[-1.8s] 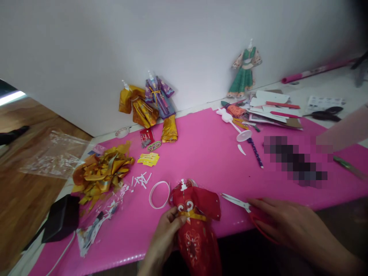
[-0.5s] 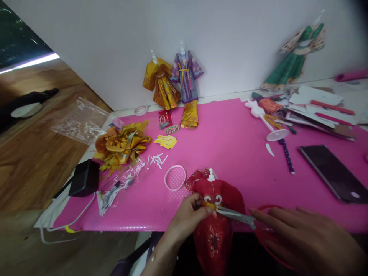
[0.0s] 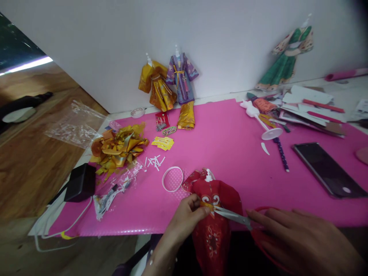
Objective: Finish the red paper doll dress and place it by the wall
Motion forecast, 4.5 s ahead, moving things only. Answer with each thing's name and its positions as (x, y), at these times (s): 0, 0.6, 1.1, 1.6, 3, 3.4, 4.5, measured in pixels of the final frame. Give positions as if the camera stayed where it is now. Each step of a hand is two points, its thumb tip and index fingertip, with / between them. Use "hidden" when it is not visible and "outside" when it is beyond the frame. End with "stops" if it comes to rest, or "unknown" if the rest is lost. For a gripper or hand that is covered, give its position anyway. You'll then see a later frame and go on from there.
red doll dress on mannequin: (212, 217) (212, 217) (211, 216) (211, 215) (211, 213) (209, 212) (201, 134)
red-handled scissors: (253, 225) (252, 224) (252, 224) (268, 210) (254, 178) (258, 180) (258, 180)
left hand: (215, 210)/(213, 204) (218, 210)/(214, 203) (219, 211)/(213, 203) (216, 208)/(212, 202) (217, 207)/(212, 202) (214, 210)/(211, 200) (208, 127)/(198, 121)
right hand: (265, 231)/(248, 216) (264, 229)/(246, 216) (265, 231)/(247, 217) (281, 220)/(267, 201) (257, 182)/(252, 179) (225, 182)/(221, 187) (233, 181)/(225, 182)

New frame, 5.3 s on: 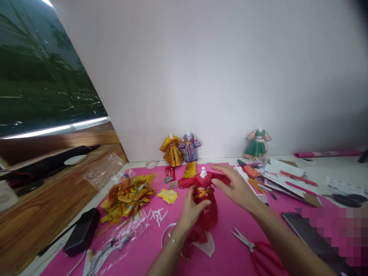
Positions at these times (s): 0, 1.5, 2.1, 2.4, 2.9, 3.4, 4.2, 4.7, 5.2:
red doll cape with white lining: (198, 242) (198, 242) (198, 242) (198, 242) (200, 241) outside outside (239, 274) outside
left hand: (210, 200)/(201, 184) (211, 182)/(206, 167) (209, 181)/(204, 167) (187, 229)/(188, 233) (193, 249)/(198, 249) outside (236, 266)/(239, 266) (234, 267)/(228, 250) outside/(228, 254)
right hand: (213, 178)/(210, 168) (224, 187)/(222, 177) (230, 188)/(228, 185) (237, 220)/(237, 223) (205, 251)/(202, 248) outside outside outside/(242, 258) outside

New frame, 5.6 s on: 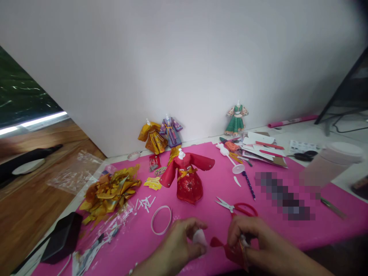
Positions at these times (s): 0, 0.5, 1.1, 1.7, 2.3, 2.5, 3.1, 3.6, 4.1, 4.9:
red doll cape with white lining: (220, 245) (218, 248) (212, 240) (199, 222) (200, 234) stops
left hand: (206, 253)/(207, 229) (207, 259)/(203, 249) (205, 247)/(195, 239) (192, 219)/(182, 217) (178, 189)/(178, 180) (180, 183)/(177, 175) (176, 184)/(178, 182) (159, 171)/(158, 166) (182, 164)/(177, 152) (180, 160)/(179, 156)
right hand: (241, 255)/(234, 253) (228, 247)/(221, 234) (225, 240)/(220, 240) (218, 217)/(210, 221) (203, 179)/(199, 173) (200, 176)/(197, 166) (201, 173)/(197, 171) (200, 172)/(205, 160) (187, 172)/(186, 145) (187, 165)/(183, 154)

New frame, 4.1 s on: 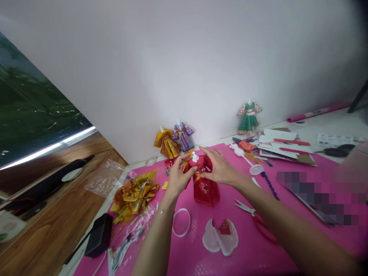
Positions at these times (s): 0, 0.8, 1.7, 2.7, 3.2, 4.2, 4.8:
right hand: (201, 174)/(199, 148) (201, 167)/(197, 157) (215, 190)/(215, 186) (215, 191)/(215, 194) (215, 189)/(215, 189) (202, 160)/(198, 156) (202, 160)/(197, 157)

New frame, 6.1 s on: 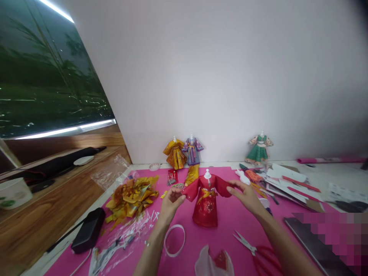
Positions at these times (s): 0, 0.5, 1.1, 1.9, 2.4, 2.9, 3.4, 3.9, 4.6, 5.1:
red doll cape with white lining: (214, 264) (214, 264) (221, 271) outside (222, 179) (207, 156) (206, 162) (206, 162) (204, 166) (206, 170)
left hand: (187, 196)/(183, 193) (186, 204)/(185, 202) (209, 262)/(212, 260) outside (213, 177)/(211, 170) (202, 153)/(201, 152) (200, 157)/(199, 156) (201, 160)/(200, 159) (197, 163)/(191, 164) (190, 175)/(194, 174)
right hand: (227, 187)/(224, 183) (236, 191)/(235, 184) (235, 266)/(226, 259) outside (231, 176)/(228, 168) (213, 151)/(210, 153) (214, 156)/(210, 157) (215, 156)/(209, 157) (215, 161)/(210, 160) (217, 170)/(212, 168)

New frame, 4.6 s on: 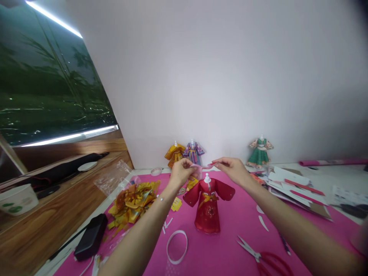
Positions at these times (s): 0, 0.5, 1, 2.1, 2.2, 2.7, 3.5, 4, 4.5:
red doll cape with white lining: (205, 169) (206, 174) (210, 182) (207, 188) (207, 187) (205, 187) (207, 186) stops
left hand: (198, 167)/(192, 168) (192, 179)/(195, 178) (197, 184)/(201, 184) (200, 194)/(200, 194) (191, 188)/(190, 191) (196, 188)/(194, 198) (196, 188)/(193, 194) (195, 189)/(192, 194) (194, 187)/(191, 191)
right hand: (215, 165)/(211, 164) (218, 173)/(213, 172) (221, 179)/(216, 176) (227, 193)/(218, 185) (230, 186)/(223, 181) (212, 179)/(208, 176) (218, 177)/(214, 175) (224, 179)/(227, 186) (228, 177)/(223, 181)

